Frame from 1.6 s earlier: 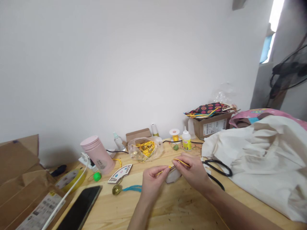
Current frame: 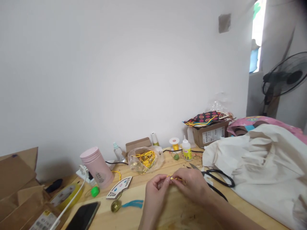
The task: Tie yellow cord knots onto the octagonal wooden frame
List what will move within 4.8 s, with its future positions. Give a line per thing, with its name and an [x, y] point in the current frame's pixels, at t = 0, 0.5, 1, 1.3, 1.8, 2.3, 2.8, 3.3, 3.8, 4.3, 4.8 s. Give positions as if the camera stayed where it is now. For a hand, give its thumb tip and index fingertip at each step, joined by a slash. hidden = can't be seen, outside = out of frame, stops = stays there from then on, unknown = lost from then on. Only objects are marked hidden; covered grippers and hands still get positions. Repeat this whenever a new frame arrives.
octagonal wooden frame: [172, 183] [171, 183] [172, 184] [173, 184] [173, 182] [173, 184] [181, 188] [183, 184] [178, 193] [183, 187] [182, 178]
yellow cord: [172, 178] [171, 179] [170, 178] [171, 179] [181, 187] [170, 187] [172, 181] [174, 178] [173, 175] [176, 163] [174, 168]
left hand: [171, 178]/[172, 179] [169, 177]/[167, 176] [171, 178]/[167, 173] [172, 180]/[168, 174] [170, 181]/[166, 175] [169, 181]/[166, 175] [171, 180]/[171, 179] [170, 180]/[170, 178] [171, 176]/[174, 177] [169, 163]/[172, 167] [166, 167]/[167, 171]
right hand: [175, 178]/[174, 181] [174, 178]/[173, 181] [175, 178]/[169, 181] [174, 178]/[174, 182] [201, 171]/[208, 180] [184, 171]/[183, 172] [176, 177]/[177, 187] [182, 168]/[179, 173] [189, 160]/[186, 163] [187, 147]/[185, 152] [185, 152]/[183, 159]

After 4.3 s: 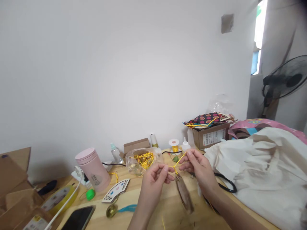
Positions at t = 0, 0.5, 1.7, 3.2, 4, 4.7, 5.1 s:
octagonal wooden frame: [184, 193] [183, 183] [174, 185] [171, 190] [172, 190] [172, 196] [173, 196]
yellow cord: [176, 167] [174, 172] [174, 173] [169, 181] [170, 180] stops
left hand: [169, 167]/[172, 171] [166, 171]/[167, 175] [161, 172]/[162, 178] [161, 175]/[158, 161] [169, 181]/[167, 185] [170, 177]/[172, 184] [170, 178]/[172, 183]
right hand: [188, 150]/[186, 155] [185, 156]/[184, 162] [185, 158]/[185, 165] [174, 184]/[172, 187] [176, 182]/[173, 183] [177, 181]/[174, 185] [173, 184]/[174, 184]

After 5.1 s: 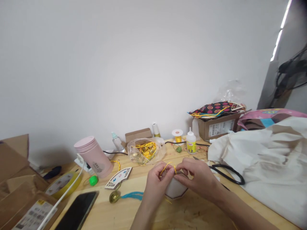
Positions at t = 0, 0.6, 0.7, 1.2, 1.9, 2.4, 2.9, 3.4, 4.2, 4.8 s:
octagonal wooden frame: [176, 187] [175, 187] [176, 187] [175, 185] [176, 186] [185, 189] [180, 188] [183, 196] [178, 182] [178, 183]
left hand: [174, 168]/[175, 174] [178, 170]/[177, 167] [176, 169]/[176, 168] [171, 169]/[169, 157] [171, 169]/[178, 167] [176, 171]/[178, 173] [175, 170]/[177, 172] [178, 172]/[178, 177] [176, 172]/[177, 173] [175, 172]/[175, 173]
right hand: [177, 175]/[178, 174] [180, 169]/[179, 175] [181, 170]/[179, 175] [183, 171]/[180, 176] [182, 171]/[180, 175] [182, 169]/[180, 173] [182, 167]/[180, 172] [180, 167]/[181, 175] [182, 166]/[182, 173] [182, 163]/[183, 172]

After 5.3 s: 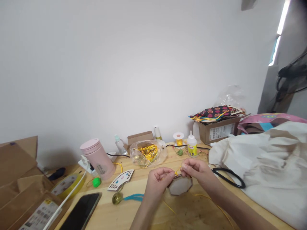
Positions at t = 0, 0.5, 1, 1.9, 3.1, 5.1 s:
octagonal wooden frame: [180, 185] [181, 186] [183, 192] [179, 181] [177, 178] [178, 181]
left hand: [175, 172]/[175, 176] [175, 174]/[176, 176] [176, 175]/[177, 175] [178, 176]/[180, 174] [175, 170]/[172, 171] [173, 171]/[169, 166]
right hand: [181, 164]/[184, 173] [182, 164]/[185, 172] [181, 165]/[186, 175] [177, 180]/[172, 163] [179, 174]/[178, 178] [199, 168]/[195, 164]

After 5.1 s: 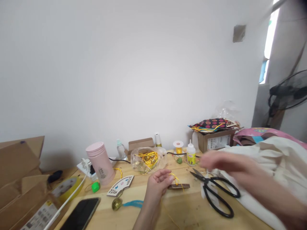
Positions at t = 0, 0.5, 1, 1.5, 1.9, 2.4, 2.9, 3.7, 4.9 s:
octagonal wooden frame: [178, 186] [179, 193] [178, 205] [180, 206] [180, 206] [181, 209] [181, 209] [180, 194] [187, 217]
yellow cord: [176, 180] [177, 178] [174, 179] [176, 181] [176, 180] [177, 185] [177, 184] [175, 177] [179, 198]
left hand: [174, 176]/[171, 172] [174, 176]/[170, 170] [176, 176]/[174, 176] [175, 178]/[174, 182] [176, 180]/[177, 183] [178, 183]/[179, 182] [177, 184]/[177, 183] [173, 181]/[174, 178] [183, 197]/[184, 196]
right hand: [199, 172]/[195, 169] [178, 179]/[183, 189] [182, 171]/[183, 184] [187, 164]/[181, 170] [190, 162]/[184, 166] [176, 183]/[175, 187] [185, 169]/[186, 178] [190, 163]/[190, 171] [182, 202]/[175, 195]

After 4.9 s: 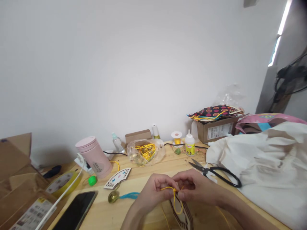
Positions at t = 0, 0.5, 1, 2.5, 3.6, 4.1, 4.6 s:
octagonal wooden frame: [182, 213] [175, 217] [174, 203] [179, 201] [184, 207] [186, 202] [186, 201]
yellow cord: [175, 193] [173, 190] [171, 178] [174, 177] stops
left hand: [178, 193]/[180, 191] [174, 187]/[178, 185] [167, 177]/[170, 179] [172, 175]/[172, 177] [181, 183]/[178, 186] [178, 184]/[176, 184] [178, 183]/[176, 182]
right hand: [177, 198]/[170, 190] [174, 197]/[173, 200] [181, 164]/[182, 170] [176, 176]/[176, 181] [176, 172]/[181, 182] [177, 172]/[178, 180] [178, 169]/[181, 178]

